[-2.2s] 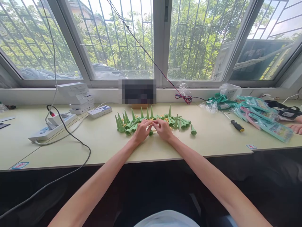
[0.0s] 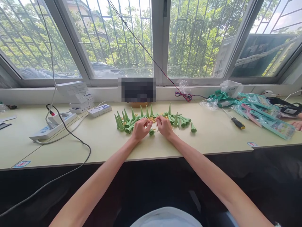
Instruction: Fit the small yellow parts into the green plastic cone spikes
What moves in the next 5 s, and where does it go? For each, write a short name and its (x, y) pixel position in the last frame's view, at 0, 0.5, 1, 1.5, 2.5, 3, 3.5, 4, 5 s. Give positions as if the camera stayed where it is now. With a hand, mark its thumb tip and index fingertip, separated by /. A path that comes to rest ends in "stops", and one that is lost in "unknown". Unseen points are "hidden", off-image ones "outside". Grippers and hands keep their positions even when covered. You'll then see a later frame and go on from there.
green cone spike: (152, 132) (152, 131) (151, 130) (146, 125) (144, 120) (144, 120) (147, 116) stops
left hand: (152, 122)/(151, 126) (155, 126)/(153, 130) (154, 126)/(153, 128) (151, 123)/(152, 121) (148, 121)/(147, 114) (148, 120)/(147, 114) (149, 121)/(148, 115) (152, 122)/(150, 120) (153, 125)/(152, 125)

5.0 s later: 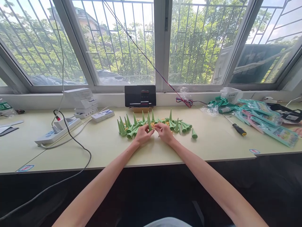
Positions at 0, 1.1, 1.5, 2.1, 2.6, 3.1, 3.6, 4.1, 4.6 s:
right hand: (155, 127)/(153, 129) (156, 128)/(156, 130) (156, 128)/(156, 132) (156, 127)/(159, 133) (155, 125)/(159, 134) (157, 123)/(159, 132) (156, 126)/(157, 130) (156, 126)/(158, 131) (156, 124)/(160, 132)

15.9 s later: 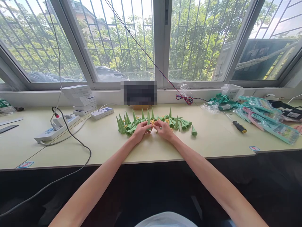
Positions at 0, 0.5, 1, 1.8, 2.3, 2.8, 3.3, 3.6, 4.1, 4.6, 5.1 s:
green cone spike: (149, 122) (149, 123) (149, 123) (150, 122) (149, 121) (150, 123) (151, 127) (132, 122) (124, 126) (127, 123) (124, 125)
left hand: (153, 125)/(152, 126) (153, 123)/(152, 126) (153, 124)/(153, 126) (153, 124)/(153, 126) (154, 125)/(153, 125) (154, 126)/(153, 125) (155, 127)/(154, 129) (135, 124)/(133, 128) (129, 128)/(125, 133) (130, 126)/(127, 126) (140, 124)/(140, 124)
right hand: (153, 126)/(154, 127) (153, 125)/(155, 127) (154, 126)/(154, 128) (154, 126)/(155, 130) (154, 126)/(156, 128) (156, 124)/(156, 126) stops

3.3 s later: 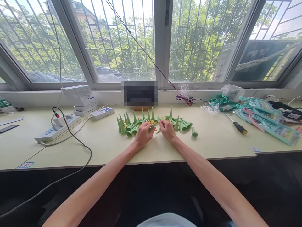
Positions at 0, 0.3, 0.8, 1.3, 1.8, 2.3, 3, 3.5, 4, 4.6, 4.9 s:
green cone spike: (152, 127) (133, 123) (125, 126) (128, 123) (125, 126) stops
green cone spike: hidden hidden hidden hidden hidden hidden hidden (140, 123) (140, 114) (152, 125) (152, 126)
left hand: (155, 128)/(154, 130) (135, 124)/(133, 128) (129, 128)/(125, 133) (131, 126)/(127, 127) (141, 125)/(140, 124) (146, 125)/(141, 124) (140, 127)/(140, 124) (137, 126)/(138, 123) (139, 118)/(140, 113) (155, 127)/(154, 125) (156, 128)/(154, 126)

